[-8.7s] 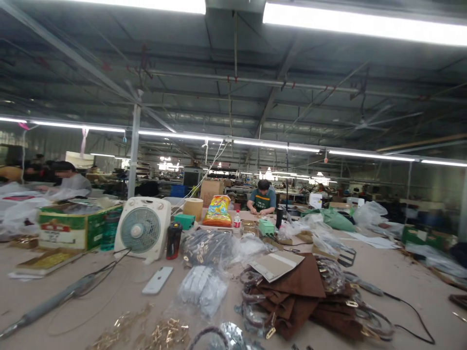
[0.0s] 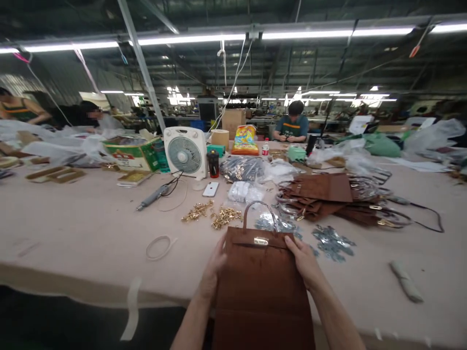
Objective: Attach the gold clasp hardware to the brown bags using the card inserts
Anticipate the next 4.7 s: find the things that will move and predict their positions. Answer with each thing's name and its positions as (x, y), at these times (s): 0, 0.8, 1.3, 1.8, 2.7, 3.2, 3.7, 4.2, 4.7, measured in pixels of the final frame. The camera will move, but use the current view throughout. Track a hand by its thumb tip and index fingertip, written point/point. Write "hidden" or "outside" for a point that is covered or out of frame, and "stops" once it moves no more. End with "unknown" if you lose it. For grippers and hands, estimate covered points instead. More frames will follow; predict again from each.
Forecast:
brown bag with beige lining: (261, 290) (261, 292) (264, 276) (264, 274) (264, 272) (263, 294) (265, 292) (265, 296) (260, 301)
small gold clasp: hidden hidden hidden hidden hidden (219, 227) (274, 246) stops
left hand: (233, 257)/(228, 232) (245, 272)/(240, 245) (234, 242)/(239, 231) (200, 226)/(197, 211) (203, 218)/(206, 214) (220, 227)/(222, 226) (272, 255)/(277, 255) (275, 258)/(273, 244) (256, 247)/(254, 235)
right hand: (284, 235)/(276, 234) (271, 251)/(271, 244) (260, 261)/(260, 253) unknown

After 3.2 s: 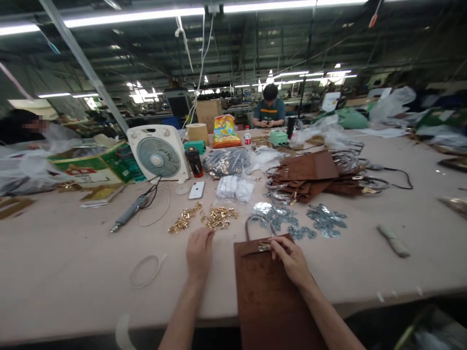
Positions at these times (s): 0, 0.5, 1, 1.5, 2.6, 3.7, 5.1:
brown bag with beige lining: (271, 295) (274, 293) (274, 298) (271, 304) (273, 300) (282, 299) hidden
small gold clasp: (212, 230) (274, 238) (276, 239) (277, 240) (264, 241) (252, 249) (247, 257)
left hand: (213, 233)/(215, 231) (275, 251)/(280, 250) (278, 254)/(274, 238) (256, 245)/(252, 233) (237, 239)/(245, 250) (238, 242)/(242, 260) (197, 221)/(200, 217)
right hand: (273, 242)/(268, 242) (278, 244)/(271, 244) (279, 245)/(276, 243) (278, 245)/(276, 241) (262, 246)/(262, 245) (251, 253)/(253, 250) unknown

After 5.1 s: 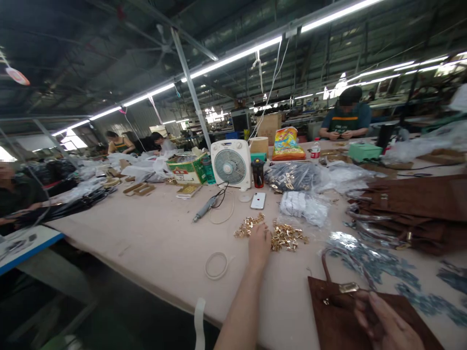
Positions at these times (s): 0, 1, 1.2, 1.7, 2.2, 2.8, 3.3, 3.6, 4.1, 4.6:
small gold clasp: hidden (262, 226) (285, 234) (431, 315) (426, 315) (434, 319) (438, 318) outside (412, 320) (414, 308)
left hand: (266, 232)/(269, 229) (269, 229)/(266, 225) (290, 237)/(287, 231) (424, 318)/(446, 310) (422, 319)/(427, 308) (435, 331)/(441, 319) (435, 328)/(433, 311) (389, 313)/(386, 299) (427, 301)/(424, 309) (407, 328)/(376, 293)

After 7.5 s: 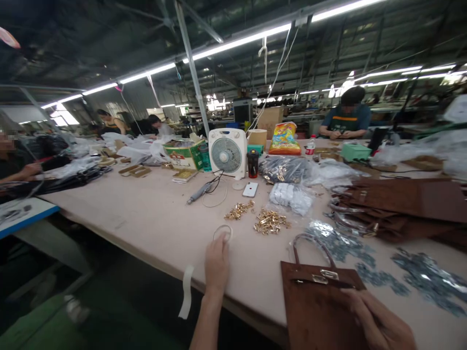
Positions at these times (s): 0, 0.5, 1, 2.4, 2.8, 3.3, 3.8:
brown bag with beige lining: (328, 311) (329, 311) (342, 297) (328, 296) (329, 309) (329, 319) (327, 327)
thin roll of tape: (223, 234) (235, 235) (237, 234) hidden (235, 235) (292, 247) (300, 255)
left hand: (227, 243)/(227, 234) (240, 244)/(246, 240) (252, 250)/(251, 255) (252, 211)/(256, 206) (238, 246)/(241, 238) (293, 264)/(301, 258) (301, 272)/(309, 264)
right hand: (352, 303)/(346, 294) (317, 290)/(311, 285) (325, 277)/(314, 286) (319, 284)/(315, 286) (316, 282)/(311, 284) (328, 279)/(328, 266) (320, 277)/(318, 268)

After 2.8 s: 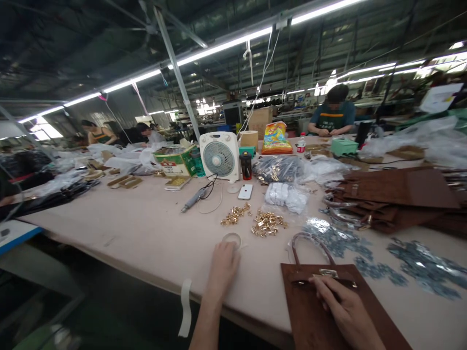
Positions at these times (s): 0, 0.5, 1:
brown bag with beige lining: (332, 311) (333, 323) (332, 331)
thin roll of tape: (232, 242) (290, 250) (299, 257)
left hand: (236, 254)/(238, 245) (292, 268)/(300, 260) (301, 276)/(308, 266)
right hand: (316, 285)/(312, 287) (328, 280)/(327, 266) (320, 279)/(317, 269)

